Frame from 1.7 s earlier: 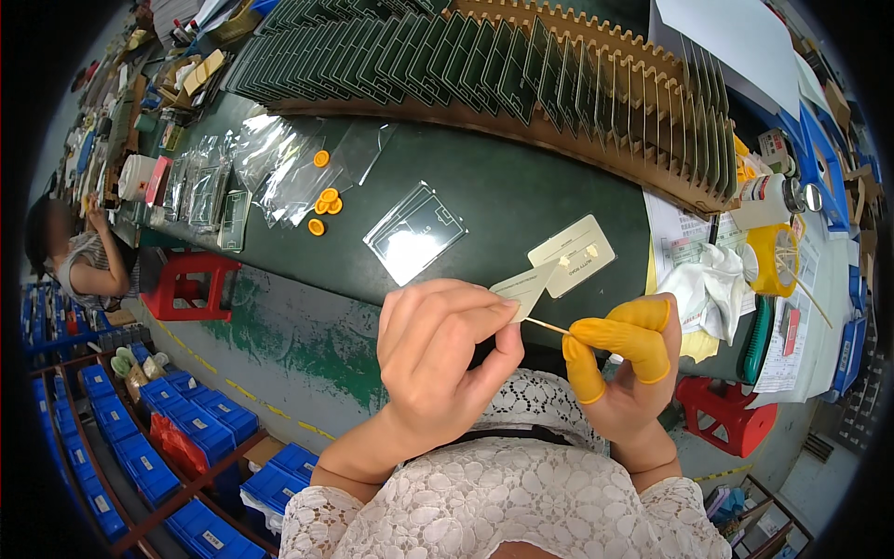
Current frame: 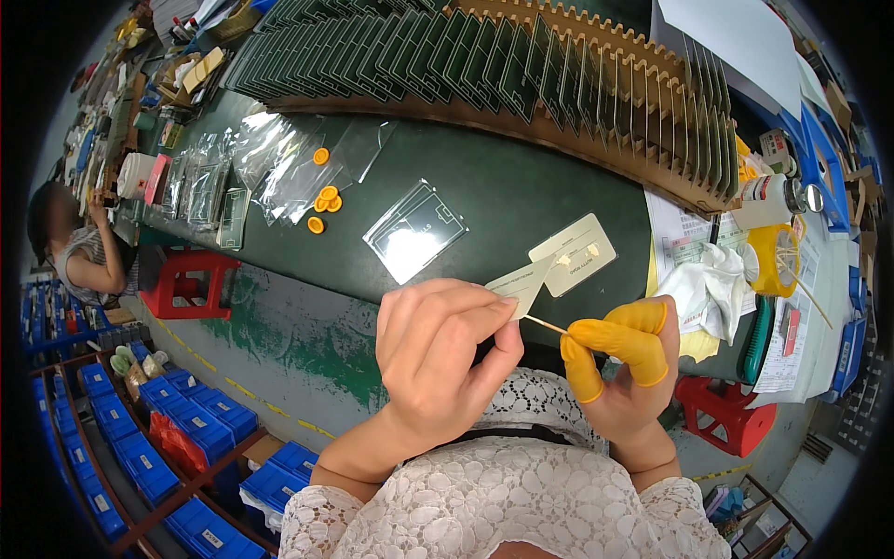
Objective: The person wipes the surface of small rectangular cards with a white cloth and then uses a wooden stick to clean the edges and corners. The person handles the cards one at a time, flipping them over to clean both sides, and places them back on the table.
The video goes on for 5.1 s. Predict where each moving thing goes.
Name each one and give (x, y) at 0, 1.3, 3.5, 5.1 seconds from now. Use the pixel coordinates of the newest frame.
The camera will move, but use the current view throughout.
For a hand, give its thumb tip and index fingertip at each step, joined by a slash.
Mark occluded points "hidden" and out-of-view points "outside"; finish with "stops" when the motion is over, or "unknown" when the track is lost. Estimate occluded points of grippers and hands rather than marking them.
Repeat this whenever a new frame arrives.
green soccer-field card with cream back: hidden (481, 282) (512, 287) (513, 288)
thin wooden stick: (549, 326) (590, 273) (544, 328) (550, 324)
right hand: (563, 342)/(580, 326) (596, 292)/(608, 277) (557, 348)/(576, 326) (563, 342)/(583, 323)

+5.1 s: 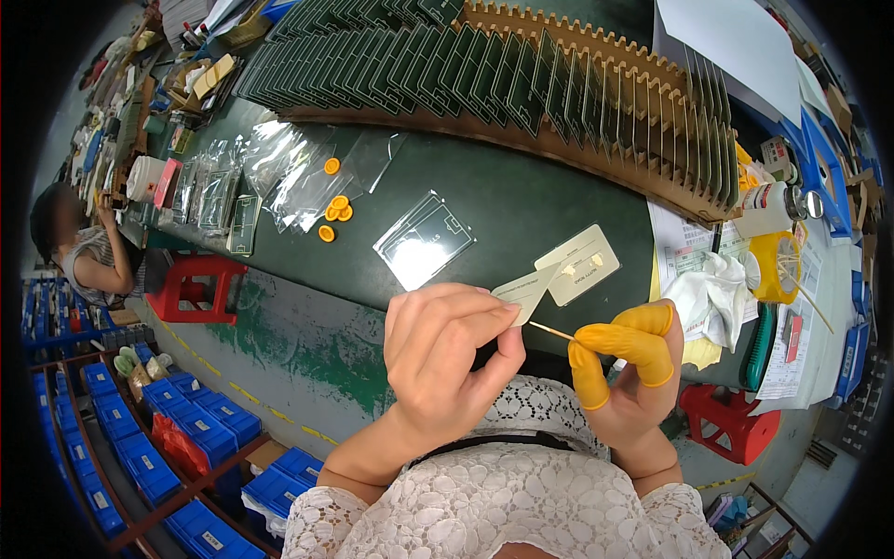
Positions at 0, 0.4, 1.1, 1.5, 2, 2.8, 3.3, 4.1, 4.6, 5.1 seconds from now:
green soccer-field card with cream back: (520, 296) (519, 297) (519, 297) (507, 304) (516, 317) (536, 299) (525, 343) (463, 270) (483, 258) (484, 286)
thin wooden stick: (555, 331) (551, 330) (554, 330) (607, 296) (619, 291) (572, 292) (547, 345) (588, 286) (594, 285) hidden
left hand: (498, 321)/(507, 316) (498, 321)/(504, 315) (496, 322)/(505, 317) (493, 320)/(487, 311) (488, 297)/(478, 297) (507, 286)/(500, 287) (523, 350)/(518, 323) (453, 280)/(429, 278) (482, 285)/(460, 278) (484, 295)/(465, 292)
right hand: (567, 349)/(587, 331) (565, 348)/(585, 329) (566, 347)/(585, 325) (605, 317)/(624, 299) (613, 316)/(630, 292) (569, 314)/(593, 300) (560, 347)/(577, 338) (597, 301)/(609, 286) (606, 301)/(615, 287) (669, 276)/(671, 264)

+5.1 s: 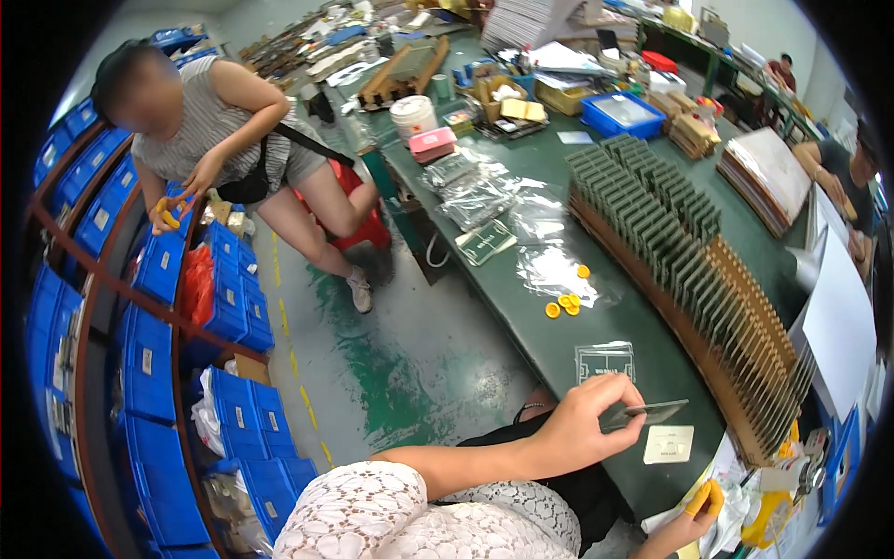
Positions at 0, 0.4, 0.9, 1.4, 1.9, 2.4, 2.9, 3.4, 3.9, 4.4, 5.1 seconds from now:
green soccer-field card with cream back: (644, 415) (663, 454) (671, 460) (660, 481) (634, 395) (654, 411) stops
thin wooden stick: hidden hidden hidden hidden (699, 473) (651, 460) (660, 454) stops
left hand: (638, 420)/(634, 411) (655, 460)/(650, 451) (660, 466)/(658, 457) (646, 486)/(651, 477) (620, 397)/(615, 387) (639, 420)/(648, 411) (646, 425)/(660, 415) (637, 423)/(657, 414) stops
right hand: (705, 487)/(710, 481) (711, 483)/(714, 482) (709, 489)/(714, 483) (696, 502)/(702, 500) (686, 486)/(696, 486) (649, 474)/(673, 465) (653, 471)/(677, 462) stops

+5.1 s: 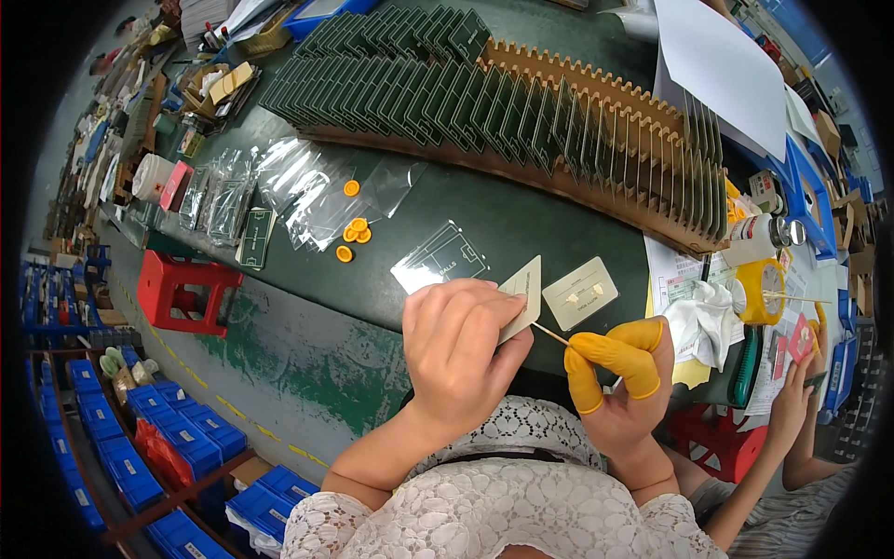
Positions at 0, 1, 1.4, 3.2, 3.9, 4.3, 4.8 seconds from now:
thin wooden stick: (555, 335) (556, 333) (559, 336) (540, 352) (544, 356) (539, 369) (541, 364)
right hand: (566, 359)/(582, 336) (567, 356)/(583, 335) (568, 358)/(585, 339) (555, 369)/(567, 352) (553, 372)/(568, 354) (547, 383)/(564, 363) (549, 379)/(565, 357)

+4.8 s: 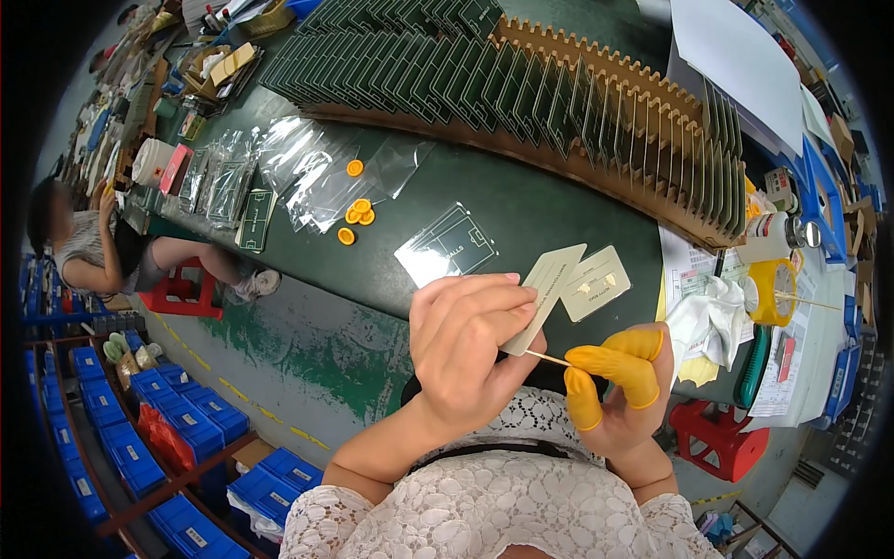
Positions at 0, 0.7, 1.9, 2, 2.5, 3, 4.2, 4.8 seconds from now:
green soccer-field card with cream back: (541, 296) (539, 295) (539, 292) (535, 288) (522, 288) (522, 288) (507, 286) (515, 288)
thin wooden stick: (550, 358) (552, 357) (565, 345) (564, 351) (566, 342) hidden (632, 293) (602, 305)
left hand: (532, 322)/(527, 311) (530, 322)/(527, 311) (530, 319)/(528, 304) (522, 313)/(526, 299) (515, 312)/(525, 299) (515, 312)/(524, 298) (496, 300)/(506, 297) (513, 312)/(516, 294)
right hand: (558, 373)/(576, 352) (559, 372)/(577, 350) (568, 363)/(585, 344) stops

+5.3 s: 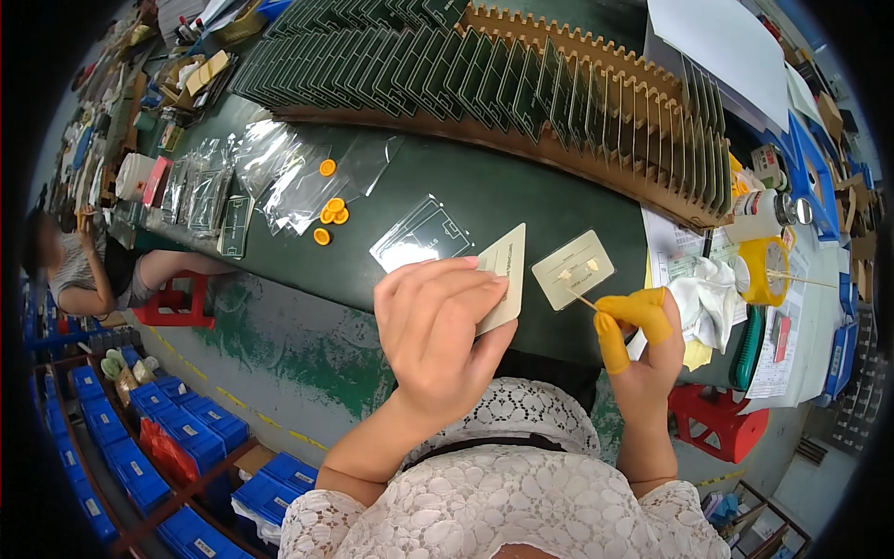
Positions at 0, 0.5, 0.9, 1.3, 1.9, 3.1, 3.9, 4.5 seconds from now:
green soccer-field card with cream back: (497, 279) (505, 283) (507, 281) (507, 281) (507, 280) (512, 279) stops
thin wooden stick: (587, 303) (559, 325) (555, 316) (555, 315) (553, 317) (560, 330) (544, 339) (534, 344)
right hand: (596, 321)/(607, 305) (566, 347)/(587, 325) (567, 342)/(584, 317) (567, 341)/(584, 316) (562, 343)/(580, 318) (564, 352)/(582, 328) (552, 355)/(568, 337) (543, 363)/(559, 342)

